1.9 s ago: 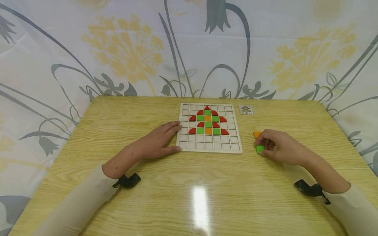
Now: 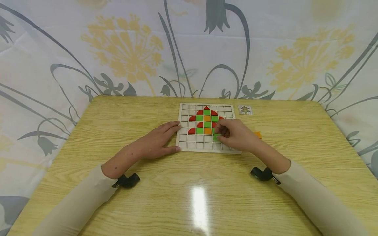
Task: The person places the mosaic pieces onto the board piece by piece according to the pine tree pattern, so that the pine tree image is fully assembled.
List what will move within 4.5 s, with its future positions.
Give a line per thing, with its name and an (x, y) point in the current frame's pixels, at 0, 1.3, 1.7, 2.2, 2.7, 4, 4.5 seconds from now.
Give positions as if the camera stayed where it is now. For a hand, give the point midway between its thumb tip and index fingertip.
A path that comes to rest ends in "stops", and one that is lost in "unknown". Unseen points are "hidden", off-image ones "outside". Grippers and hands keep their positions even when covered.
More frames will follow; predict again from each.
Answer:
green square mosaic tile: (216, 138) (208, 138) stops
orange square mosaic tile: (258, 135) (258, 135) (258, 135) hidden hidden (256, 136) (249, 136)
right hand: (218, 136) (210, 137) (215, 136) (230, 136) (247, 133) (255, 137) (248, 137)

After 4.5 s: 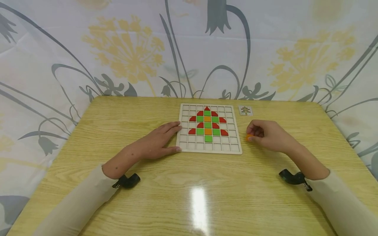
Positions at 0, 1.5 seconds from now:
orange square mosaic tile: (249, 137) (214, 143)
right hand: (249, 138) (217, 142)

